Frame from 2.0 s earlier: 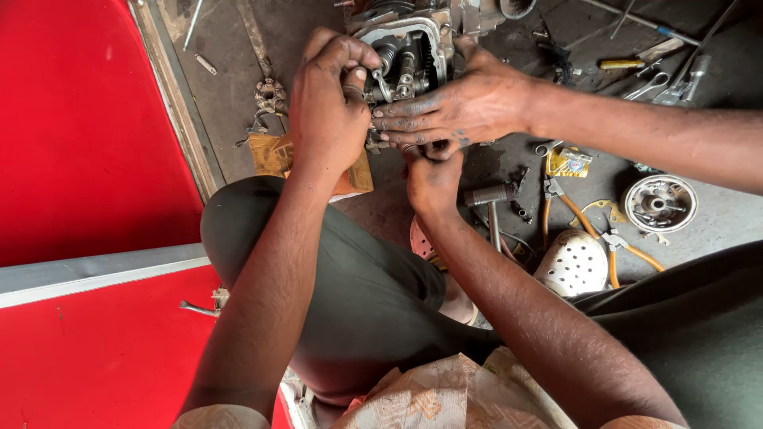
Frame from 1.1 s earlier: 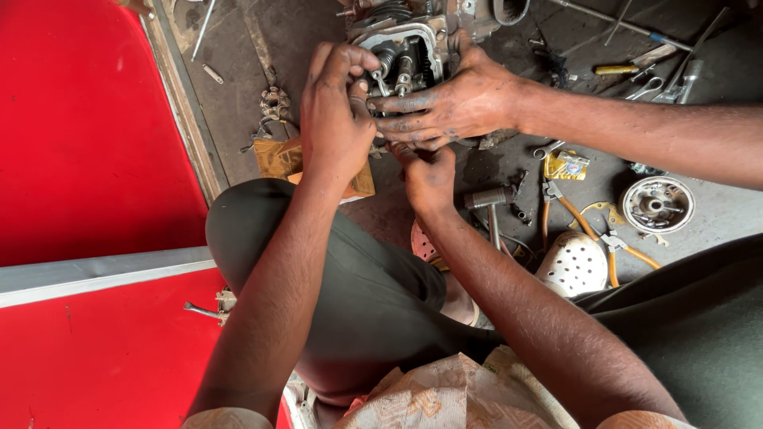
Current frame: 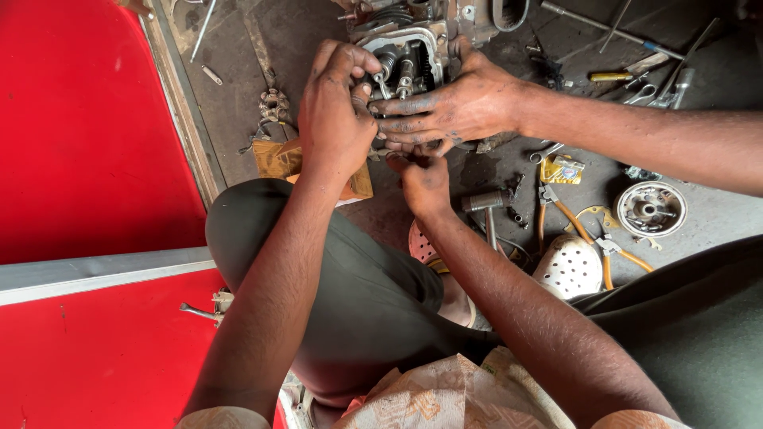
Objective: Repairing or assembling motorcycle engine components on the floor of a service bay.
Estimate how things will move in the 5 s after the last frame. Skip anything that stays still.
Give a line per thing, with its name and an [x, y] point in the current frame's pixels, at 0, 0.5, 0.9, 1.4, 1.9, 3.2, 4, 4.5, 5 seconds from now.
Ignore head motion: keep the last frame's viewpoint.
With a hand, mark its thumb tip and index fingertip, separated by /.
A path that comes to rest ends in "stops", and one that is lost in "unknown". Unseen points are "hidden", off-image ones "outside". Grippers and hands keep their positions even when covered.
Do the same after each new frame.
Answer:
metal rocker arm assembly: [391, 107] [387, 108] [387, 108] [387, 108] [387, 108] [384, 112] [398, 97] [387, 101] outside
left hand: [360, 90]/[371, 71] [345, 96]/[351, 76] [459, 253]/[466, 231] [449, 258]/[456, 225] [451, 259]/[458, 224] [381, 125]/[363, 83] [385, 126]/[375, 69] [380, 122]/[378, 77] [415, 168]/[420, 100]
right hand: [391, 156]/[390, 144] [388, 163]/[382, 153] [449, 26]/[387, 115] [448, 31]/[385, 111] [460, 43]/[387, 105] [454, 53]/[387, 115] [419, 89]/[383, 139] [425, 124]/[399, 112] [443, 208]/[445, 203]

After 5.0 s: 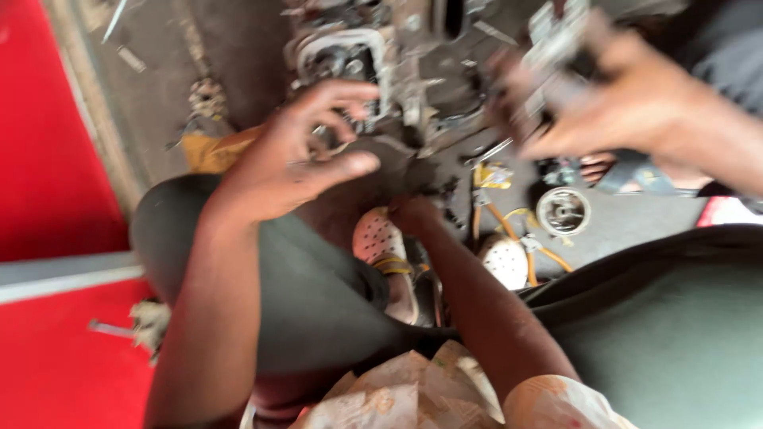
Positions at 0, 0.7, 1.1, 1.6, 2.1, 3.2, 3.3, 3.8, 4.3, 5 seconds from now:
left hand: [375, 174]/[381, 104] [371, 133]/[371, 86] [374, 136]/[377, 93] [375, 139]/[377, 97] [373, 139]/[375, 98] [457, 180]/[464, 132] [457, 178]/[458, 133] [450, 186]/[457, 140] [446, 187]/[454, 143] [443, 191]/[450, 148]
right hand: [392, 209]/[394, 204] [389, 210]/[391, 206] [389, 209]/[387, 207] [388, 207]/[388, 201] [386, 208]/[387, 202] [498, 235]/[485, 194] [492, 263]/[472, 221] [505, 259]/[480, 210] [503, 267]/[478, 214] [505, 268]/[478, 210]

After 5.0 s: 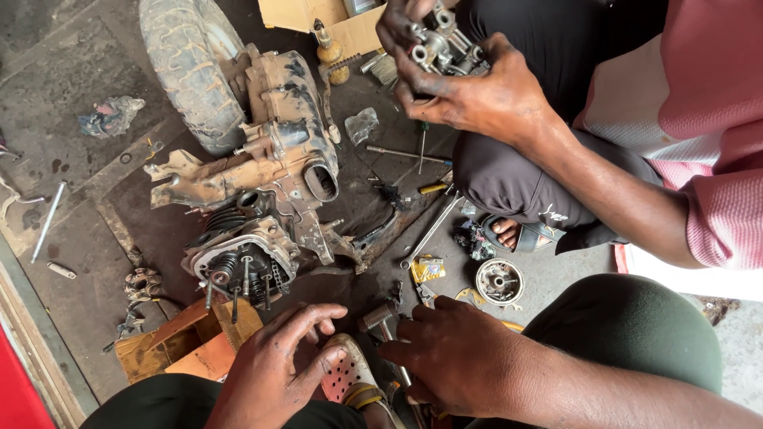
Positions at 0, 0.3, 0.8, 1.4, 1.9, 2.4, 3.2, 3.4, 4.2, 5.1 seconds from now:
left hand: [343, 350]/[341, 304] [346, 349]/[342, 306] [346, 350]/[343, 306] [345, 352]/[343, 308] [345, 358]/[344, 313] [345, 360]/[346, 314] [348, 364]/[347, 318] [347, 367]/[347, 319] stops

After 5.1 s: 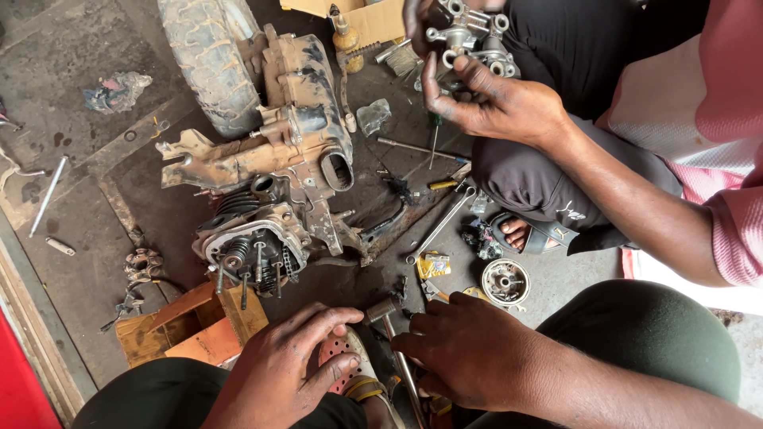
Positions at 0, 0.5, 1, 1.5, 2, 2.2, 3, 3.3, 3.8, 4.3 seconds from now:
left hand: [354, 360]/[359, 312] [354, 362]/[359, 312] [355, 364]/[361, 313] [355, 365]/[361, 315] [354, 368]/[361, 316] [355, 368]/[361, 316] [356, 367]/[363, 316] [356, 367]/[363, 316] [355, 370]/[363, 319] [357, 385]/[357, 343]
right hand: [425, 391]/[395, 344] [426, 391]/[394, 345] [426, 391]/[395, 345] [425, 391]/[395, 345] [425, 392]/[395, 345] [425, 392]/[394, 346] [425, 390]/[397, 345] [423, 387]/[397, 344] [426, 387]/[397, 343] [359, 247]/[321, 283]

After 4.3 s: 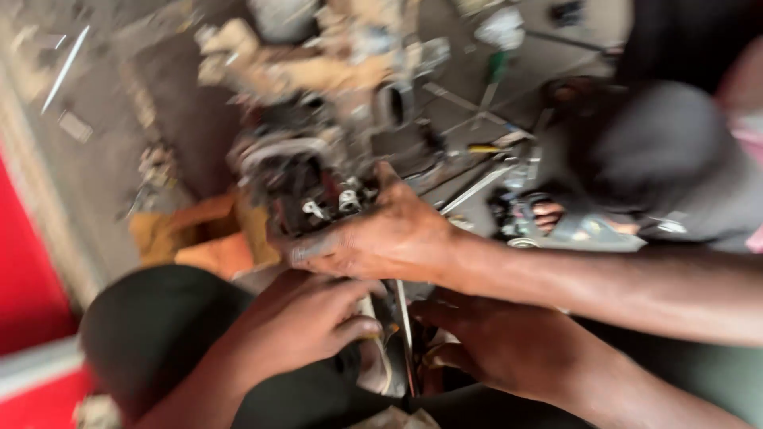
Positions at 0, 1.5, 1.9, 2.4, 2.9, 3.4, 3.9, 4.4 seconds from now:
left hand: [370, 333]/[374, 294] [369, 395]/[374, 353] [363, 385]/[370, 359] [363, 385]/[364, 356] [372, 398]/[365, 358] [373, 388]/[371, 346] [372, 398]/[381, 347] [371, 392]/[378, 351]
right hand: [383, 198]/[340, 227] [323, 213]/[225, 248] [323, 209]/[242, 248] [329, 184]/[249, 249] [280, 225]/[243, 213] [264, 242]/[241, 218] [248, 256]/[229, 224] [254, 262]/[230, 226]

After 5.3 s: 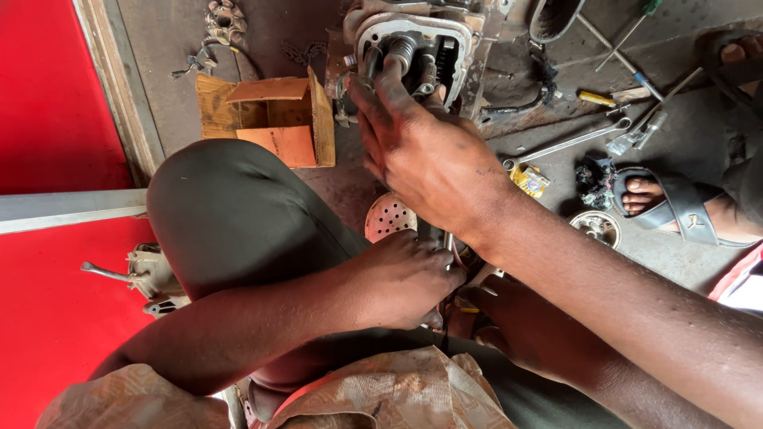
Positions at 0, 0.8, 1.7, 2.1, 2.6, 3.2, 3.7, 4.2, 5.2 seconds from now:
left hand: [426, 301]/[443, 279] [428, 305]/[445, 281] [430, 314]/[447, 280] [431, 302]/[442, 265] [402, 143]/[391, 120] [396, 137]/[395, 110] [400, 138]/[394, 112] [393, 124]/[388, 114] [378, 111]/[374, 111]
right hand: [422, 139]/[378, 112] [436, 118]/[369, 103] [446, 203]/[415, 192] [487, 332]/[469, 280] [480, 324]/[464, 283] [481, 319]/[467, 274] [483, 319]/[465, 271] [481, 318]/[459, 269] [482, 317]/[461, 266]

